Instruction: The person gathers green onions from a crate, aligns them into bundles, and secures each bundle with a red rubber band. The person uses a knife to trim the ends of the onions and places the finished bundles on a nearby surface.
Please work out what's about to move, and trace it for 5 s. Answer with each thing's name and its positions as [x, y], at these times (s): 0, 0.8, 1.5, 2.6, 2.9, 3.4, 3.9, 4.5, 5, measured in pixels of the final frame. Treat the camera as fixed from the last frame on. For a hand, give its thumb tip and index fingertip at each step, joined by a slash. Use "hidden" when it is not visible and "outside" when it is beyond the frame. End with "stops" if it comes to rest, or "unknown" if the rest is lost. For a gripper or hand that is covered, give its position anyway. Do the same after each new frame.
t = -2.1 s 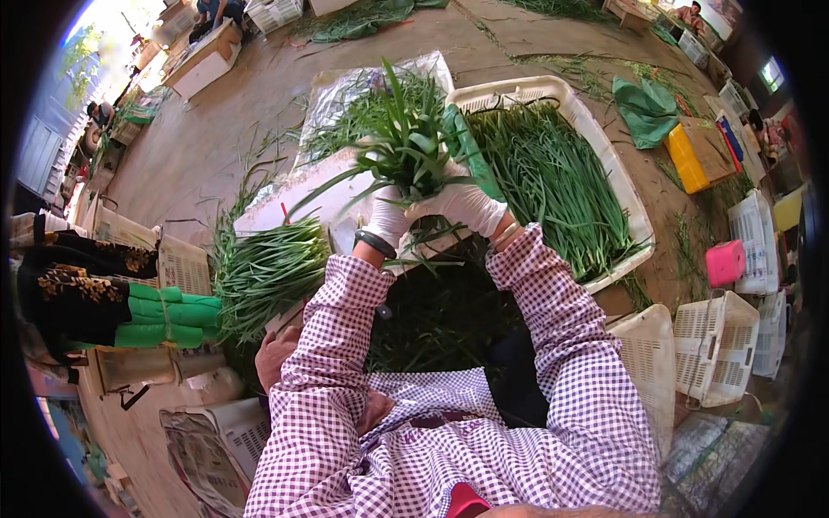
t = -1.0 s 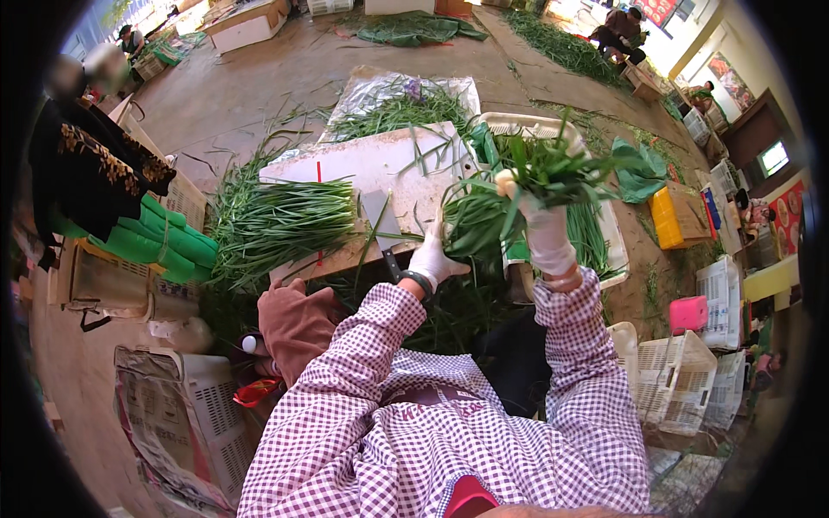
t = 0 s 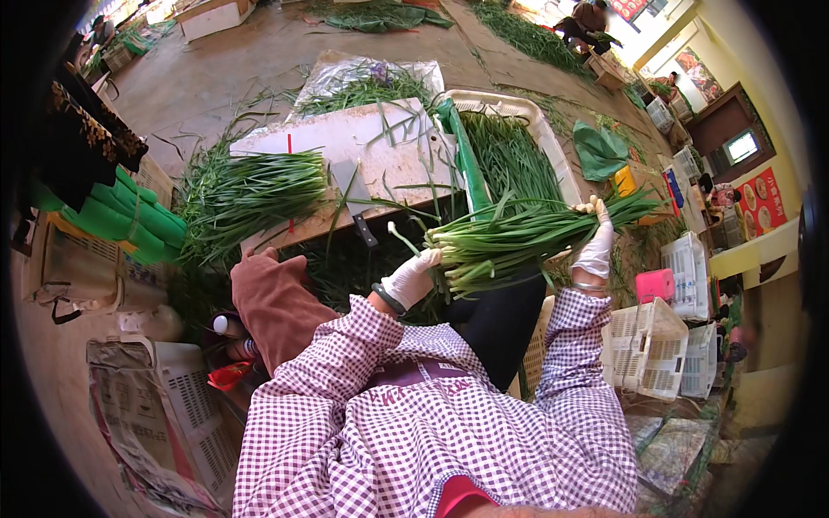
bunch of green onions: [531, 236] [518, 245] [514, 251] [525, 243] [538, 237] [522, 253] stops
left hand: [431, 249]/[452, 242] [436, 258]/[442, 257] [439, 257]/[440, 248] [457, 266]/[455, 253] [401, 299]/[398, 289] [442, 252]/[452, 241] [432, 264]/[434, 262] [452, 277]/[455, 270] [447, 274]/[447, 267]
right hand: [602, 198]/[592, 197] [582, 205]/[574, 208] [578, 210]/[570, 211] [588, 214]/[579, 217] [604, 221]/[597, 221] [586, 229]/[579, 234] [593, 229]/[585, 235] [588, 225]/[581, 228] [588, 223]/[579, 227]

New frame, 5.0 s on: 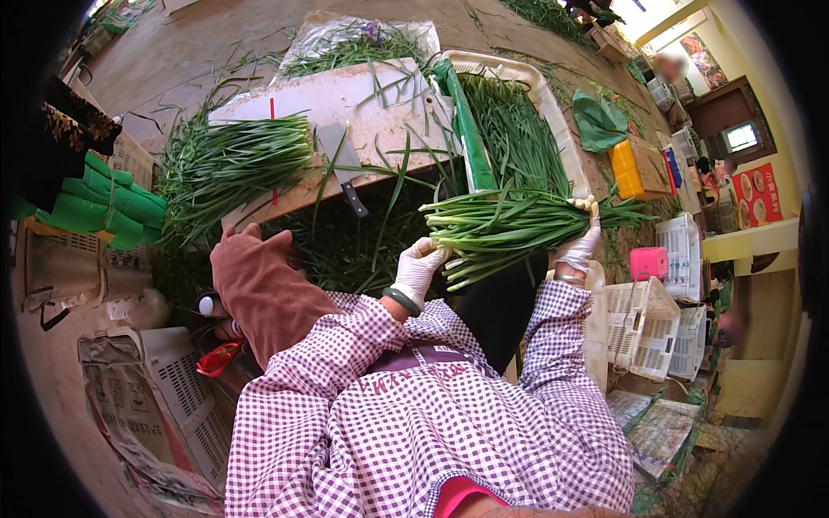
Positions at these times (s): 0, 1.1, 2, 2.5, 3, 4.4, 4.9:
bunch of green onions: [521, 228] [525, 224] [535, 237] [533, 237] [528, 241] [534, 237] [533, 237]
left hand: [445, 249]/[446, 242] [453, 249]/[452, 243] [433, 236]/[439, 230] [418, 242]/[420, 234] [444, 246]/[454, 238] [421, 239]/[423, 245] [427, 228]/[436, 232]
right hand: [598, 203]/[589, 207] [602, 201]/[594, 204] [616, 214]/[607, 217] [615, 213]/[607, 219] [607, 209]/[598, 210] [618, 210]/[610, 215] [616, 211]/[608, 215]

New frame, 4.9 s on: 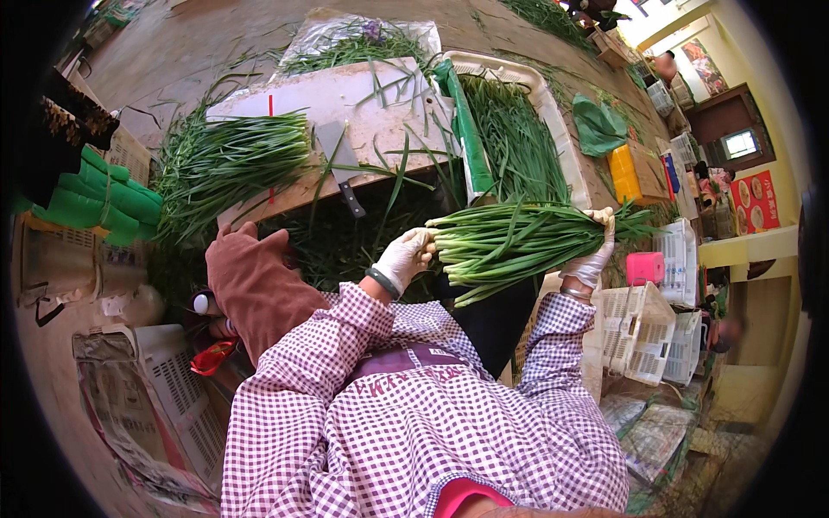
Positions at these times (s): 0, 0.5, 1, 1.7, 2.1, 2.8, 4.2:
left hand: [425, 230]/[433, 234] [420, 252]/[419, 245] [447, 277]/[448, 271] [440, 258]/[441, 260] [441, 236]/[460, 244] [445, 237]/[457, 237] [448, 247]/[450, 246]
right hand: [615, 217]/[607, 221] [619, 217]/[612, 221] [606, 211]/[598, 208] [617, 219]/[610, 221] [587, 230]/[582, 227] [592, 226]/[587, 223] [602, 225]/[596, 218]

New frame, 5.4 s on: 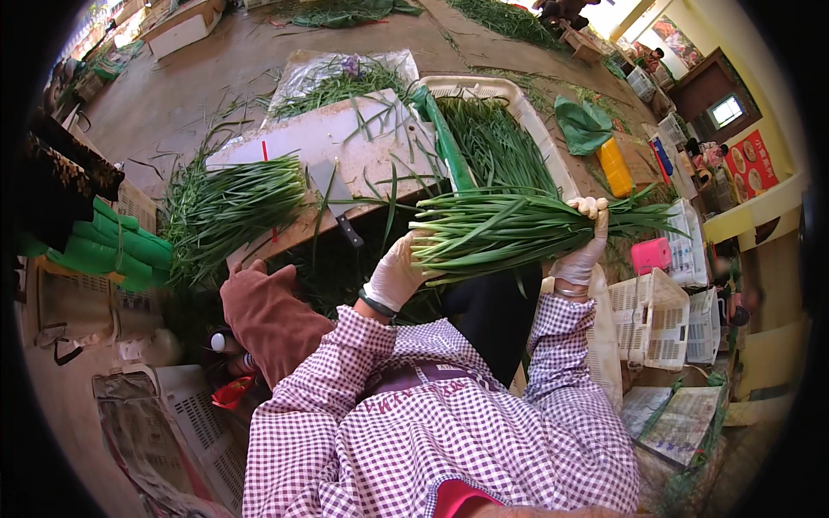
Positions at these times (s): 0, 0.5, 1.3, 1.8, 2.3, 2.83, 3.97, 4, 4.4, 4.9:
bunch of green onions: [521, 229] [533, 233] [528, 238] [529, 238] [545, 242] [534, 247] [534, 249] [534, 248] [545, 253] [540, 253]
left hand: [402, 235]/[431, 230] [392, 251]/[398, 247] [442, 263]/[439, 254] [443, 266]/[442, 258] [420, 293]/[421, 280] [424, 271]/[406, 256] [454, 297]/[451, 292] [453, 297]/[449, 293] [419, 284]/[417, 277] [409, 253]/[414, 260]
right hand: [606, 208]/[599, 209] [617, 211]/[611, 215] [603, 209]/[598, 206] [600, 209]/[595, 206] [623, 219]/[619, 217] [613, 218]/[609, 220] [610, 217]/[604, 218] [609, 218]/[603, 219] [621, 222]/[617, 223] [621, 223]/[615, 225]

